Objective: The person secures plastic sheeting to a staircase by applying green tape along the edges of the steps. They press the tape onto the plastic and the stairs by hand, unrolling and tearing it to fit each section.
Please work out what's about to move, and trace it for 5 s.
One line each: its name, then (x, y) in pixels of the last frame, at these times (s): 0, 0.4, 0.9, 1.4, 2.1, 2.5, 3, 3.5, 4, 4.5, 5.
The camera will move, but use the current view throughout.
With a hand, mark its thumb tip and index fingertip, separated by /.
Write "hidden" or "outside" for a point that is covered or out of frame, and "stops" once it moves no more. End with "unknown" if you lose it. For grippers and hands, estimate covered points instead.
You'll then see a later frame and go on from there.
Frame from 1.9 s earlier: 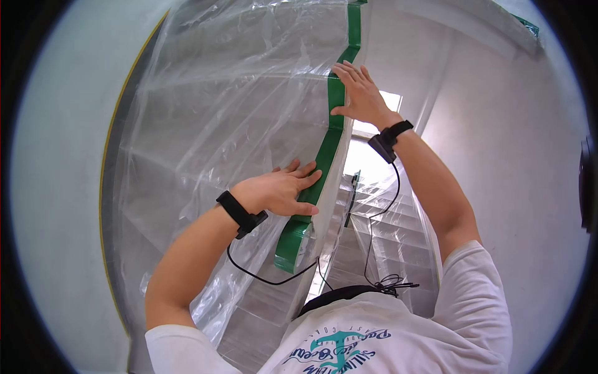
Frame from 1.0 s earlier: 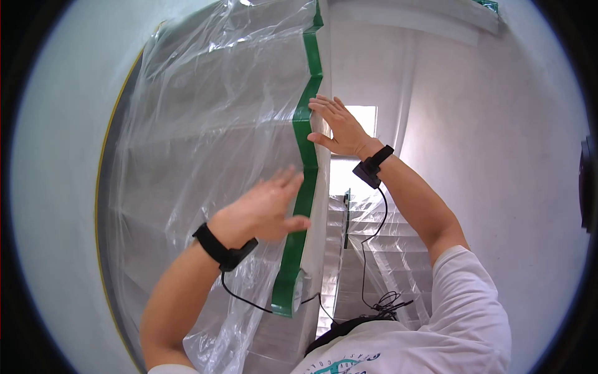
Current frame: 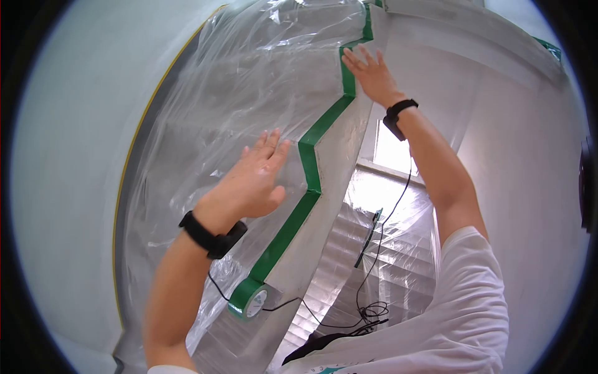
left hand: (273, 187)/(282, 142) (236, 236)/(239, 189) (214, 304)/(201, 263) (218, 322)/(200, 292) (206, 365)/(186, 346) outside/(205, 362) outside outside outside outside outside
right hand: (367, 74)/(345, 57) (366, 101)/(348, 86) (367, 79)/(346, 66) (346, 55)/(351, 40) (356, 76)/(377, 58) outside outside (282, 336)/(284, 309) (252, 369)/(242, 342) outside outside

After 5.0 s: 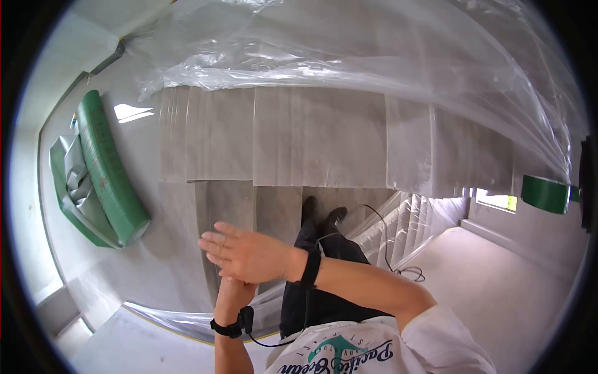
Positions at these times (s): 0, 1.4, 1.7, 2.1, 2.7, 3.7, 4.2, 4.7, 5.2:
left hand: (259, 269)/(255, 262) (304, 263)/(307, 245) (311, 264)/(312, 247) (321, 277)/(318, 260) (336, 267)/(330, 255) (223, 287)/(229, 281) (267, 277)/(263, 273) (262, 279)/(262, 277) (235, 278)/(238, 277)
right hand: (227, 281)/(200, 253) (478, 254)/(485, 236) (515, 226)/(523, 203) (462, 230)/(476, 204) (390, 283)/(403, 240) (257, 223)/(255, 193) (207, 214)/(193, 189) (195, 214)/(190, 204) (172, 213)/(164, 209)

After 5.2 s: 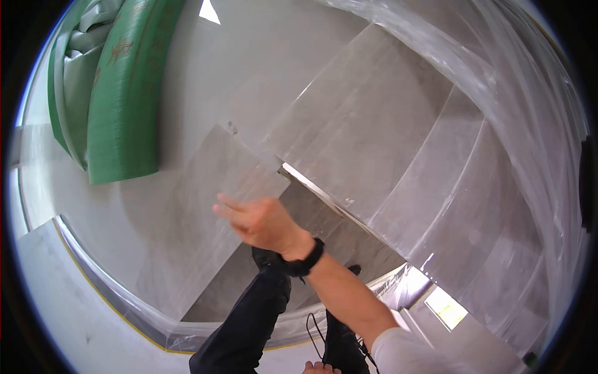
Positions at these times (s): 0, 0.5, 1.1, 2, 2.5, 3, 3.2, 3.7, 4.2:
left hand: outside (331, 372)/(328, 367) outside/(333, 369) (331, 363)/(328, 358) outside/(330, 352) outside/(436, 371) outside/(510, 365) unknown
right hand: (238, 228)/(224, 208) (240, 216)/(248, 178) (254, 182)/(268, 149) (196, 217)/(200, 207) outside/(332, 346) unknown

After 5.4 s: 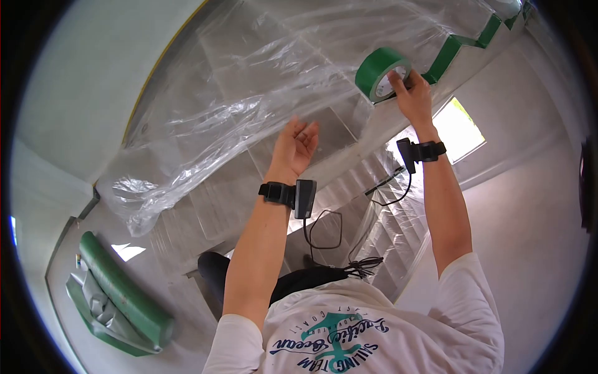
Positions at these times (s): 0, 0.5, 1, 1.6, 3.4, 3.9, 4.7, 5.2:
green tape roll: (383, 75) (385, 76) (394, 73) (390, 73) (403, 81) (446, 81) (423, 73) (438, 79)
clear plastic sheet: (257, 84) (259, 91) (251, 106) (253, 107) (181, 151) (144, 160) stops
left hand: (296, 115)/(306, 123) (280, 113)/(287, 118) (305, 135)/(309, 136) (335, 136)/(342, 144) (257, 172)/(253, 156) (192, 224)/(182, 212) (200, 312)/(200, 311) (188, 304)/(192, 309)
right hand: (390, 73)/(397, 76) (389, 73)/(395, 71) (391, 73)/(398, 74) (391, 72)/(399, 71) (377, 72)/(371, 56) (426, 86)/(419, 72) (406, 94)/(395, 77) (416, 88)/(405, 72)

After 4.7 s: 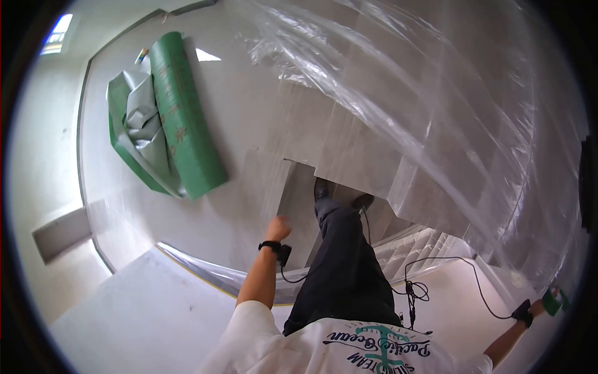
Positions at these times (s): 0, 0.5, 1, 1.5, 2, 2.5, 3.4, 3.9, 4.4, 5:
green tape roll: (554, 300) (553, 300) (549, 298) (551, 297) (551, 295) (552, 293) (548, 290) (549, 289) stops
clear plastic sheet: (439, 98) (439, 98) (475, 111) (444, 97) (427, 91) (430, 102) (440, 123) (531, 176) (562, 159) (563, 230)
left hand: (290, 225)/(288, 222) (288, 216)/(285, 219) (354, 111)/(346, 107) (281, 116)/(304, 109) (241, 174)/(256, 169) (215, 206)/(221, 198) (195, 151)/(198, 157) (432, 260)/(451, 225) (466, 197)/(472, 195) (505, 294)/(520, 282)
right hand: (546, 293)/(554, 284) (550, 286)/(558, 278) (551, 291)/(557, 286) (553, 287)/(560, 281) (553, 289)/(559, 284) (553, 290)/(558, 283) (550, 280)/(556, 276) (554, 282)/(551, 284) (553, 282)/(555, 279) (556, 286)/(558, 283)

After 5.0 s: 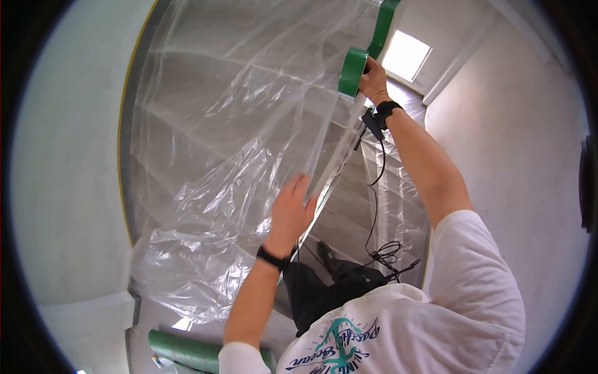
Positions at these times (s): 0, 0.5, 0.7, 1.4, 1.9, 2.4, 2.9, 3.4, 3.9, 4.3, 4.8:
green tape roll: (353, 72) (351, 73) (350, 74) (358, 72) (354, 78) (346, 96) (337, 115) (341, 123) (335, 147) (329, 159) (331, 161)
clear plastic sheet: (234, 145) (240, 132) (238, 130) (235, 131) (232, 141) (239, 153) (230, 143) stops
left hand: (314, 196)/(303, 177) (341, 122)/(338, 109) (347, 125)/(346, 114) (338, 111)/(332, 108) (333, 116)/(334, 116) (324, 125)/(338, 120) (322, 120)/(339, 118) (328, 130)/(336, 130) (321, 153)/(332, 153) (316, 163)/(319, 154) (321, 169)/(336, 169)
right hand: (351, 64)/(353, 58) (350, 64)/(352, 60) (350, 66)/(353, 63) (353, 62)/(356, 61) (357, 64)/(361, 59) (359, 90)/(349, 69) (350, 112)/(340, 90) (342, 94)/(342, 86) stops

